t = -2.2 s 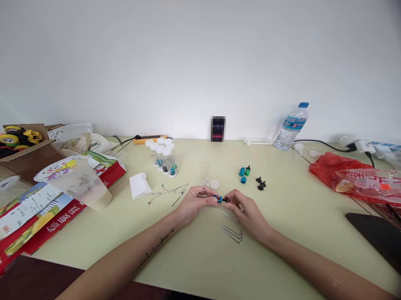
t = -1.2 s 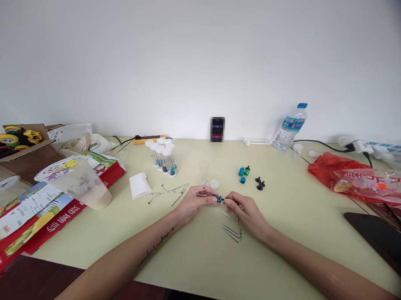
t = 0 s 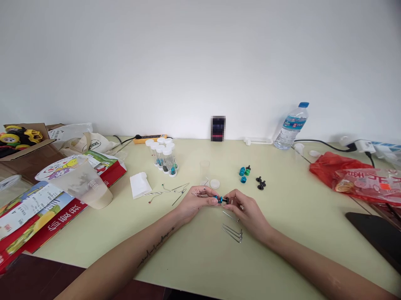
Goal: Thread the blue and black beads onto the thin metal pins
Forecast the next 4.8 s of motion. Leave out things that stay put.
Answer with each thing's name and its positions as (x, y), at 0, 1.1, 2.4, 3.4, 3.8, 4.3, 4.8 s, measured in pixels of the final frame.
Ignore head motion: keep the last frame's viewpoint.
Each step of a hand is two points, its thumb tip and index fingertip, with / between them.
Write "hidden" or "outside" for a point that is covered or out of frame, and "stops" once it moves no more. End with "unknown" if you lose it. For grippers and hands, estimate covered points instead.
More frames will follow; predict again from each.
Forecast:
right hand: (225, 202)/(228, 204) (226, 200)/(231, 211) (233, 196)/(226, 204) (226, 198)/(227, 207) (229, 198)/(231, 213) (227, 199)/(227, 206) (231, 195)/(225, 203)

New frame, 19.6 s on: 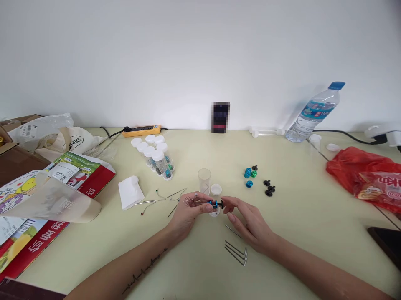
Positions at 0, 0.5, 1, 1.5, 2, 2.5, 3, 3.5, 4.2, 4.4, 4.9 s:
metal pin assembly with blue bead and black knob: (214, 204) (214, 203) (214, 204) (214, 203) (214, 204) (215, 205) (218, 211) (219, 214) (217, 207) (215, 203) (216, 207)
left hand: (213, 206)/(212, 200) (213, 206)/(212, 200) (213, 206)/(212, 201) (213, 206)/(212, 201) (213, 207)/(213, 201) (213, 207)/(213, 202) (217, 215)/(217, 208) (218, 218)/(217, 210) (215, 209)/(216, 203) (213, 207)/(214, 199) (212, 212)/(213, 202)
right hand: (231, 215)/(222, 201) (231, 216)/(221, 201) (231, 216)/(221, 200) (231, 215)/(221, 199) (230, 215)/(220, 200) (230, 215)/(220, 202) (227, 214)/(227, 219) (227, 216)/(228, 221) (238, 209)/(225, 206) (236, 205)/(223, 202) (231, 210)/(222, 201)

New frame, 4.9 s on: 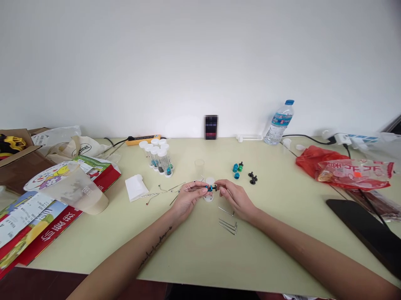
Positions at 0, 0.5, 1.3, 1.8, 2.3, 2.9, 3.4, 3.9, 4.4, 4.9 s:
right hand: (221, 189)/(214, 185) (217, 191)/(213, 187) (218, 193)/(215, 191) (220, 191)/(220, 198) stops

